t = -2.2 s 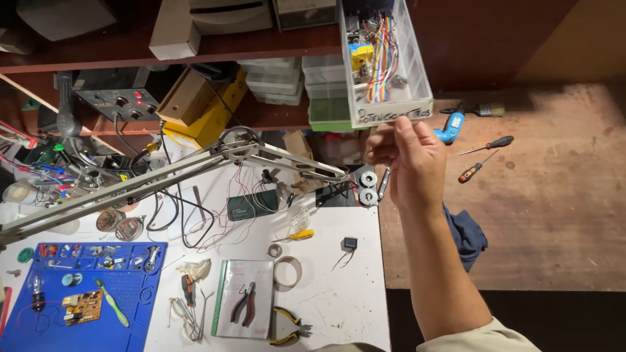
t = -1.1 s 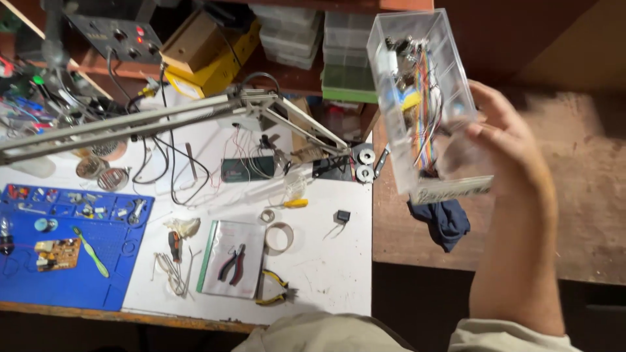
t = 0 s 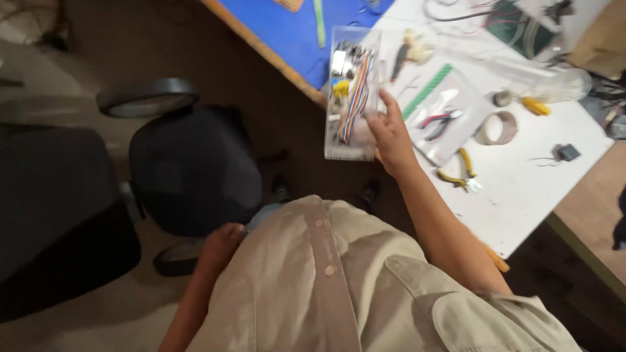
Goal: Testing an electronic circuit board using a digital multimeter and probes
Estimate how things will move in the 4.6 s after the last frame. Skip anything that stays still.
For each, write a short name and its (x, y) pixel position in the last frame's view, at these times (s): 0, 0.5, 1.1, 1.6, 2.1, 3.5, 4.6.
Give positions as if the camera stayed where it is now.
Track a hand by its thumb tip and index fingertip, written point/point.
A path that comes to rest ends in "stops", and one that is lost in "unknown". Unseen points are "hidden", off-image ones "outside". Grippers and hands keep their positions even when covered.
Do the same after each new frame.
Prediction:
clear plastic parts drawer: (353, 93) (352, 70) (346, 63) stops
black office chair: (191, 174) (188, 160) (190, 117) hidden hidden hidden (245, 96)
left hand: (243, 232)/(244, 230) (233, 224)/(233, 226) (245, 126)/(245, 130) (241, 102)/(233, 98) (214, 94)/(205, 93) (176, 72)/(165, 70) (235, 28)/(238, 33)
right hand: (375, 122)/(386, 97) (367, 95)/(381, 80) (385, 177)/(382, 184) (297, 204)/(297, 211) (278, 211)/(272, 209) (274, 195)/(273, 203) (329, 79)/(334, 78)

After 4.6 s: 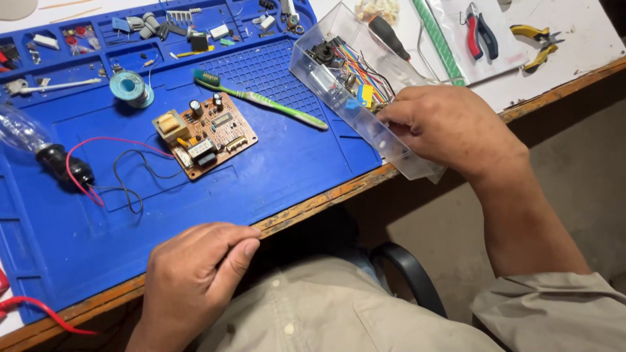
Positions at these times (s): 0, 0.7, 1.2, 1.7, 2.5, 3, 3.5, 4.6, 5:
small metal potentiometer: hidden (230, 203) (239, 200) (239, 190) stops
left hand: (254, 243)/(258, 240) (230, 214)/(223, 210) (245, 212)/(229, 198) (236, 202)/(217, 165) (234, 196)/(218, 160) (235, 196)/(221, 165) (73, 256)/(56, 238) outside outside
right hand: (387, 133)/(381, 125) (239, 205)/(233, 201) (249, 196)/(246, 193) (245, 196)/(246, 185) (253, 192)/(244, 183) (256, 189)/(248, 181) (276, 179)/(272, 174) (279, 176)/(273, 171) (260, 227)/(258, 202)

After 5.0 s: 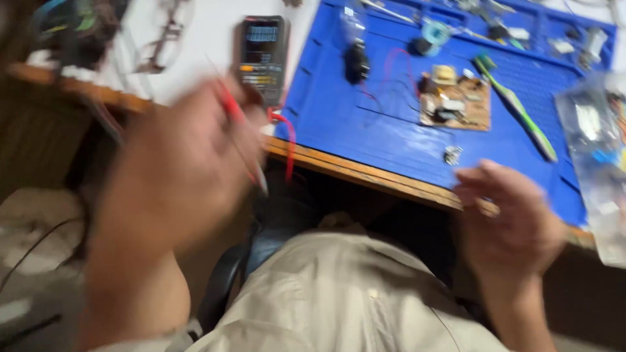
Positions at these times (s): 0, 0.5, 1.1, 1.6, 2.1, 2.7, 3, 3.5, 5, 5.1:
red multimeter probe: (238, 122) (361, 227) (405, 172) (443, 172) (431, 179) (439, 184) (441, 183) (449, 181) (404, 162) (398, 172)
black multimeter probe: (254, 161) (531, 227) (528, 186) (526, 192) (527, 190) (526, 190) (525, 190) (512, 186) (418, 161) (415, 175)
left hand: (267, 127)/(248, 132) (380, 226)/(375, 166) (416, 184)/(421, 160) (454, 165)/(459, 149) (458, 173)/(458, 159) (460, 171)/(458, 160) (464, 171)/(463, 161) (468, 166)/(463, 159) (458, 173)/(448, 159) (454, 184)/(453, 162)
right hand: (457, 190)/(476, 170) (511, 226)/(517, 175) (498, 167)/(487, 166) (492, 169)/(484, 170) (490, 163)/(484, 172) (490, 164)/(485, 172) (489, 165)/(484, 172) (465, 172)/(472, 165) (456, 162)/(457, 150) (457, 160)/(457, 148)

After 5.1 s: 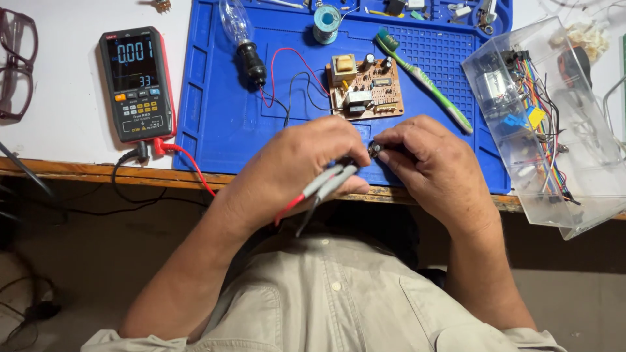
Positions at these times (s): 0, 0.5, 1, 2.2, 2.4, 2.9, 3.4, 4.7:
red multimeter probe: (321, 181) (319, 193) (324, 205) (322, 196) (328, 195) (317, 191) (342, 179) (344, 179)
black multimeter probe: (335, 183) (346, 195) (352, 203) (361, 200) (370, 201) (358, 200) (373, 188) (375, 189)
left hand: (372, 188)/(367, 165) (366, 192)/(367, 174) (371, 194)/(374, 179) (361, 187)/(366, 170) (371, 189)/(372, 170) stops
right hand: (380, 154)/(378, 141) (380, 154)/(377, 141) (380, 153)/(377, 142) (379, 155)/(376, 141) (378, 156)/(376, 140) (382, 156)/(377, 142) (399, 143)/(395, 131) (392, 147)/(383, 143)

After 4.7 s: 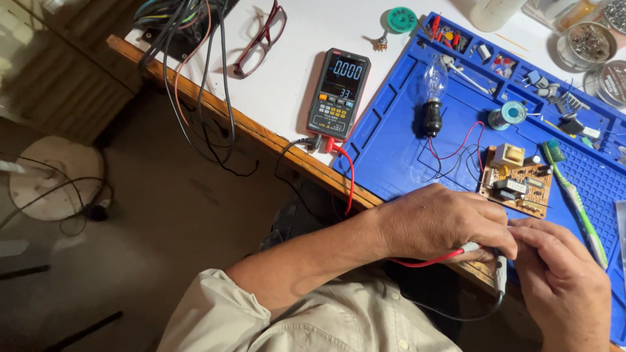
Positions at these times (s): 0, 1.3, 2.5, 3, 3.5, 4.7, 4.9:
red multimeter probe: (471, 247) (475, 263) (480, 276) (480, 277) (471, 271) (454, 251) (455, 251)
black multimeter probe: (501, 271) (503, 283) (497, 292) (497, 294) (491, 291) (481, 276) (481, 275)
left hand: (495, 261)/(509, 257) (488, 253)/(514, 262) (487, 259)/(513, 267) (488, 263)/(509, 270) (477, 253)/(488, 261) (471, 259)/(492, 260) (472, 258)/(492, 259)
right hand: (517, 242)/(510, 233) (373, 125)/(333, 92) (358, 131)/(334, 99) (353, 132)/(337, 98) (560, 179)/(568, 150) (502, 240)/(500, 236) (501, 240)/(501, 235)

